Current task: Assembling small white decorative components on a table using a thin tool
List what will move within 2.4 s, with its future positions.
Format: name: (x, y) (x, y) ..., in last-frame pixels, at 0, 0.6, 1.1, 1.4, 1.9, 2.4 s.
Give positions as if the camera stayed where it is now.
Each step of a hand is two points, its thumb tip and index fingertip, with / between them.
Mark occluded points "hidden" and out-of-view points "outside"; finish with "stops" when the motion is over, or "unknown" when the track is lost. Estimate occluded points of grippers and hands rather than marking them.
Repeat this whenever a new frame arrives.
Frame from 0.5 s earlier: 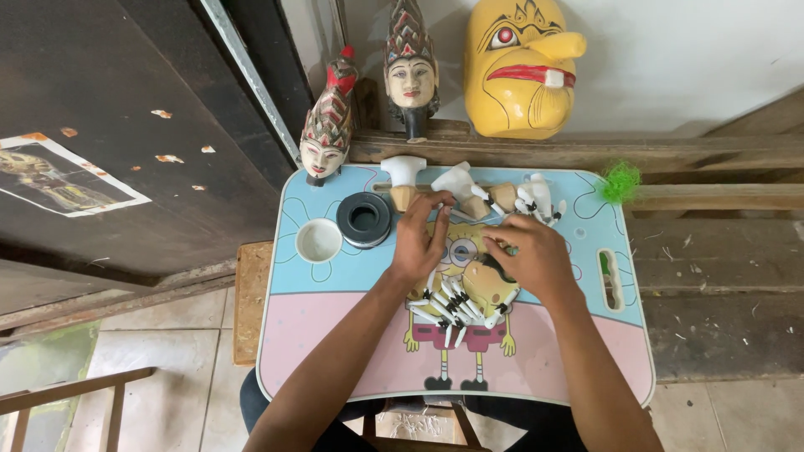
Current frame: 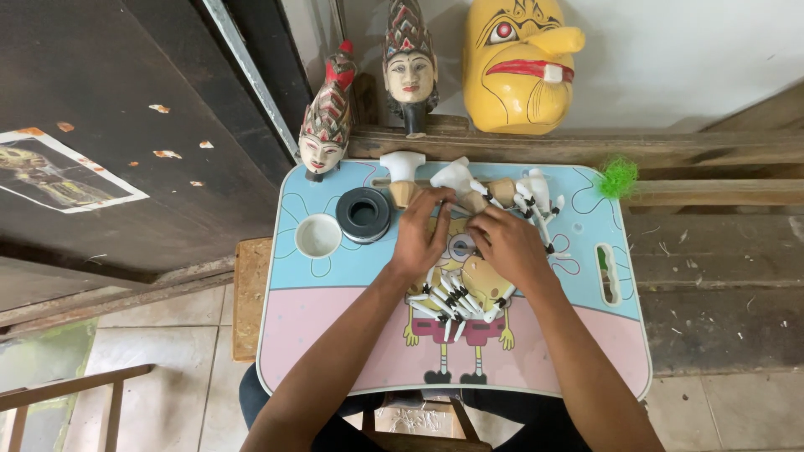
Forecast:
thin metal needle tool: (461, 211) (472, 214) (477, 213) stops
left hand: (446, 204)/(455, 197) (468, 217)/(474, 210) (468, 216)/(472, 206) (478, 230)/(476, 209) (462, 216)/(467, 212) (479, 224)/(473, 223)
right hand: (471, 232)/(472, 231) (480, 213)/(476, 211) (491, 207)/(487, 206) (482, 212)/(478, 211) (486, 211)/(482, 209) (495, 204)/(490, 205)

